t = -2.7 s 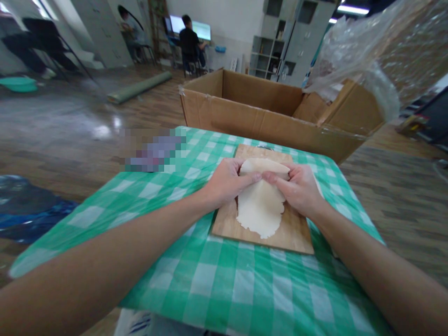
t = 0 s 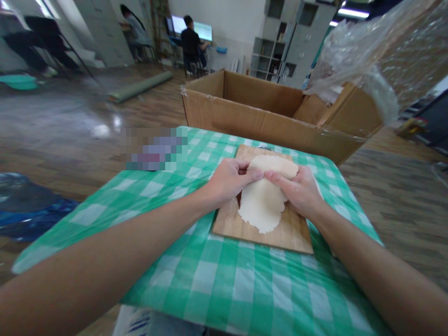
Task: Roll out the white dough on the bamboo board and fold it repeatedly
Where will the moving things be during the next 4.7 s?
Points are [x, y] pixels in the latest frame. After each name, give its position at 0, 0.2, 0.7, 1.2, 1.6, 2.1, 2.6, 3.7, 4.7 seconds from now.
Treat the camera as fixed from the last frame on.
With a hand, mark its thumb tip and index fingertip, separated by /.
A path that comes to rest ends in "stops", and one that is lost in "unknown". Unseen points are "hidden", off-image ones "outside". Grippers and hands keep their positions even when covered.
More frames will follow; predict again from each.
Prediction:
left hand: [267, 175]/[267, 173] [265, 172]/[263, 175] [263, 169]/[261, 180] [263, 172]/[260, 178] [265, 176]/[262, 181] [266, 174]/[265, 172] [265, 174]/[261, 176] [268, 184]/[266, 183] [268, 179]/[264, 189]
right hand: [266, 173]/[264, 169] [267, 173]/[264, 171] [266, 174]/[264, 168] [265, 175]/[265, 171] [261, 175]/[264, 167] [263, 176]/[264, 171] [275, 176]/[275, 187] [266, 186]/[268, 179] [269, 183]/[274, 175]

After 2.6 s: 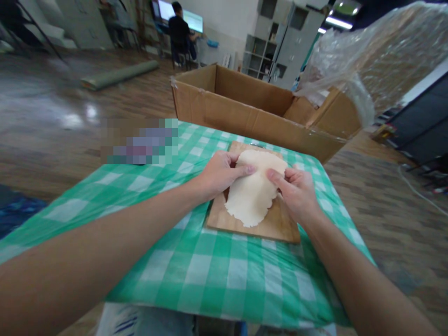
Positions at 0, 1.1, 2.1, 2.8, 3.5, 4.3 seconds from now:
left hand: [258, 170]/[254, 173] [261, 180]/[259, 179] [261, 175]/[257, 185] [263, 178]/[260, 180] [264, 179]/[265, 176] [262, 177]/[260, 173]
right hand: [268, 172]/[268, 183] [260, 182]/[261, 175] [262, 179]/[266, 171] [262, 178]/[266, 171] [263, 178]/[263, 173] [266, 176]/[265, 173]

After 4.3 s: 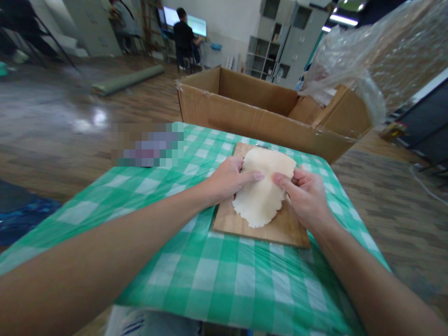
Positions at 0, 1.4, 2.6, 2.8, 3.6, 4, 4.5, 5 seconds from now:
white dough sheet: [262, 187] [266, 191] [273, 190] [272, 189] [273, 193] [271, 191] [266, 190] [264, 188]
left hand: [268, 178]/[265, 174] [272, 183]/[266, 182] [269, 175]/[267, 186] [267, 174]/[265, 177] [269, 179]/[266, 181] [271, 179]/[271, 177] [271, 178]/[269, 176] [273, 179]/[267, 176]
right hand: [273, 177]/[271, 174] [267, 180]/[267, 168] [273, 177]/[276, 168] [273, 176]/[275, 167] [269, 181]/[272, 172] [271, 179]/[272, 171] [271, 179]/[269, 173] [272, 178]/[273, 188]

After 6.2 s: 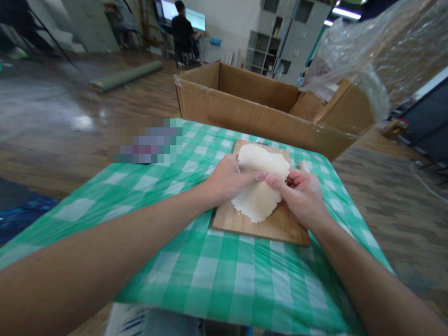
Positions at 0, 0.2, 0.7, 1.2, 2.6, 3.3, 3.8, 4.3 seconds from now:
white dough sheet: [260, 184] [263, 186] [267, 186] [269, 187] [274, 189] [267, 186] [263, 184] [260, 184]
left hand: [272, 178]/[266, 169] [272, 177]/[267, 168] [272, 178]/[266, 176] [271, 176]/[267, 178] [270, 173]/[265, 177] [267, 170]/[263, 171] [272, 174]/[264, 174] [273, 176]/[265, 169]
right hand: [268, 179]/[266, 180] [270, 179]/[267, 177] [270, 177]/[268, 174] [271, 176]/[271, 172] [272, 176]/[278, 171] [273, 176]/[272, 173] [272, 177]/[274, 184] [274, 174]/[277, 188]

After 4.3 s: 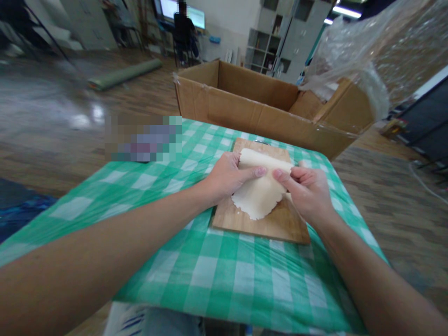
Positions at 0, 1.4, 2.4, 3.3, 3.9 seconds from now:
white dough sheet: [260, 183] [265, 182] [271, 185] [274, 188] [268, 184]
left hand: [272, 174]/[265, 168] [270, 173]/[264, 175] [271, 175]/[263, 183] [270, 177]/[264, 181] [269, 171]/[263, 172]
right hand: [274, 172]/[276, 186] [270, 176]/[269, 171] [270, 176]/[274, 171] [270, 177]/[280, 170] [270, 176]/[270, 172]

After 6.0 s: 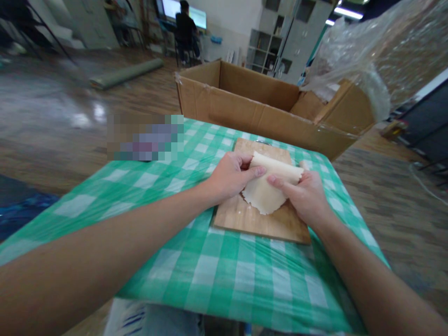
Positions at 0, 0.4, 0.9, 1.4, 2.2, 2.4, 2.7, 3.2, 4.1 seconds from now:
left hand: [266, 172]/[264, 173] [272, 178]/[268, 178] [270, 179]/[269, 174] [272, 180]/[267, 180] [271, 172]/[267, 178] [270, 168]/[267, 177] [271, 176]/[269, 181] [272, 175]/[269, 175] [271, 172]/[266, 167]
right hand: [271, 178]/[272, 171] [270, 177]/[271, 169] [269, 179]/[269, 173] [269, 179]/[271, 173] [274, 174]/[277, 170] [274, 174]/[276, 169] [271, 177]/[273, 173] [274, 176]/[272, 177] [275, 172]/[277, 185]

